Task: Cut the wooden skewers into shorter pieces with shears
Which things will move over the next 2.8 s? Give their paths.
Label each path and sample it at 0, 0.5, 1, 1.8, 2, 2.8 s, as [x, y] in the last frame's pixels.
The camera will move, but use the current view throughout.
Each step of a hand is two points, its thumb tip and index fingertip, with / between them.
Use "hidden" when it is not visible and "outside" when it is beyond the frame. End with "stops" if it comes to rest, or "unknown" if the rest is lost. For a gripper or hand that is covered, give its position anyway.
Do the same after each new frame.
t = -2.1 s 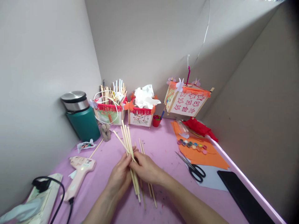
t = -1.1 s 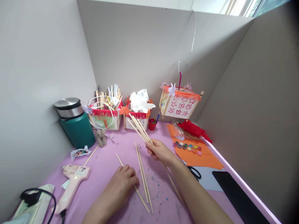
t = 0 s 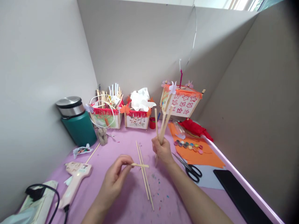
bunch of wooden skewers: [161, 134] [153, 138] [168, 130] [174, 124] [176, 123] [148, 138]
wooden skewer: [139, 166] [112, 153] [134, 127] [152, 117] [153, 116] [134, 143]
left hand: [130, 166]/[133, 166] [114, 156]/[116, 152] [134, 140]/[136, 141] [148, 125]/[149, 126] [148, 124]/[149, 126] [134, 150]/[131, 150]
right hand: [151, 139]/[155, 144] [143, 145]/[151, 152] [155, 137]/[158, 145] [156, 136]/[158, 142] [156, 136]/[158, 142] [145, 145]/[149, 146]

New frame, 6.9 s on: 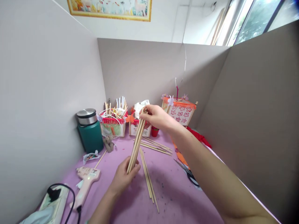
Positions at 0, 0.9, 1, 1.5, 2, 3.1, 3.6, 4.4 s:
thick bunch of wooden skewers: [137, 142] [128, 149] [129, 150] [129, 149] [129, 166] [130, 174] stops
wooden skewer: [150, 182] [150, 182] [150, 182] [152, 182] [153, 167] [151, 166] [152, 163] [149, 162]
left hand: [139, 164]/[138, 164] [133, 157]/[133, 165] [134, 158]/[134, 165] [133, 161]/[131, 168] [124, 182]/[122, 189] [151, 174]/[153, 183] [147, 176]/[148, 182] [150, 169]/[151, 180]
right hand: [140, 117]/[141, 117] [155, 181]/[154, 183] [156, 179]/[154, 182] [154, 182]/[154, 185] [154, 169]/[155, 172] [149, 164]/[152, 170] [150, 164]/[151, 171] [149, 165]/[147, 168]

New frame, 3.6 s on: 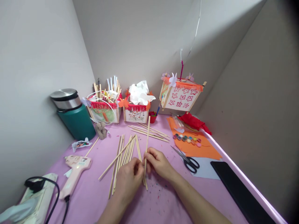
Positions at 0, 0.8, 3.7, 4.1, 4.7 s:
wooden skewer: [147, 151] [143, 151] [130, 165] [135, 173] [137, 145]
left hand: [141, 165]/[142, 171] [145, 158]/[146, 170] unknown
right hand: [145, 153]/[146, 160] [144, 154]/[141, 157] [141, 158]/[139, 163] [141, 160]/[138, 168] [140, 158]/[139, 165]

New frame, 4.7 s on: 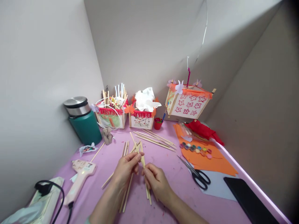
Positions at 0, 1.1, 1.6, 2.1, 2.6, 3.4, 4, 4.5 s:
thick bunch of wooden skewers: [128, 174] [128, 174] [128, 174] [128, 174] [128, 174] [129, 161] [129, 161] [126, 165]
wooden skewer: [145, 180] [145, 180] [145, 180] [145, 180] [145, 180] [145, 180] [146, 162] [159, 148]
wooden skewer: [141, 159] [154, 171] stops
wooden skewer: [148, 187] [148, 187] [147, 173] [150, 162] [150, 158] stops
dark-tipped wooden skewer: [112, 175] [112, 175] [112, 175] [119, 166] [116, 160] [115, 157] stops
left hand: [143, 155]/[144, 155] [132, 160]/[132, 164] [131, 170]/[130, 172] [126, 167]/[127, 169] [123, 164]/[123, 165] [134, 171]/[132, 174] [134, 173]/[131, 177] [139, 176]/[133, 179]
right hand: [144, 168]/[143, 175] [153, 166]/[156, 171] [150, 171]/[150, 168] [153, 168]/[152, 167] [148, 173]/[149, 175] [148, 171]/[152, 173] [153, 169]/[154, 171] [154, 166]/[158, 165]

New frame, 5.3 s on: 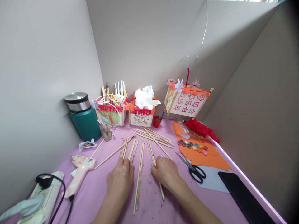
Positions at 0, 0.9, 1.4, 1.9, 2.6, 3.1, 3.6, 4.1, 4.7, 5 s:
wooden skewer: [156, 170] [155, 175] [158, 194] stops
wooden skewer: [141, 176] [141, 176] [141, 176] [141, 176] [141, 176] [141, 176] [146, 178] [146, 179] [151, 180] [154, 190]
wooden skewer: [138, 178] [138, 178] [138, 178] [138, 178] [138, 178] [138, 178] [138, 178] [142, 181] [144, 171] [144, 166]
wooden skewer: [135, 153] [135, 153] [135, 153] [136, 160] [144, 173] [142, 174] [140, 178] [140, 177] [142, 169] [144, 164]
wooden skewer: hidden hidden hidden hidden [132, 154] [132, 154] [132, 154] [132, 155] [134, 161] [138, 162]
left hand: [131, 165]/[129, 167] [138, 168]/[135, 173] [130, 164]/[127, 168] [132, 165]/[130, 171] [145, 171]/[142, 179] [142, 173]/[141, 178] [130, 165]/[130, 168] [128, 166]/[127, 167] [131, 164]/[131, 169] [140, 161]/[139, 157]
right hand: [156, 165]/[157, 166] [154, 169]/[156, 173] [153, 169]/[156, 174] [153, 169]/[157, 174] [149, 158]/[149, 164] [148, 170]/[146, 174] [148, 169]/[144, 169] [144, 171]/[144, 173] [146, 170]/[145, 173] [144, 160]/[146, 164]

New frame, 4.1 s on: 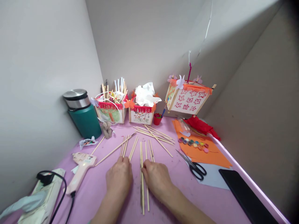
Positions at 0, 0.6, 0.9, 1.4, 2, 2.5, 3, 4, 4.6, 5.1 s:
wooden skewer: [147, 176] [152, 177] [155, 187] stops
wooden skewer: [143, 178] [145, 168] [145, 163] [148, 148] [147, 150] [145, 151] [147, 168] [145, 174] stops
wooden skewer: [141, 174] [143, 166] [144, 161] [145, 148] [145, 150] [144, 151] [145, 168] [142, 174] stops
wooden skewer: [133, 152] [135, 158] [138, 159] [142, 154] [143, 155] [138, 151] [136, 159] [137, 161] [145, 164] [148, 172]
left hand: [128, 163]/[128, 165] [132, 161]/[132, 166] [140, 158]/[140, 154] [143, 161]/[144, 160] [143, 162]/[145, 159] [145, 165]/[145, 167] [139, 165]/[137, 164] [137, 168]/[138, 165] [146, 173]/[142, 176] [153, 179]/[148, 181]
right hand: [144, 168]/[145, 170] [146, 168]/[146, 170] [144, 158]/[147, 161] [144, 160]/[142, 161] [145, 160]/[142, 165] [143, 160]/[141, 163] [145, 169]/[148, 175] [157, 161]/[156, 161] [143, 160]/[145, 170] [148, 153]/[146, 159]

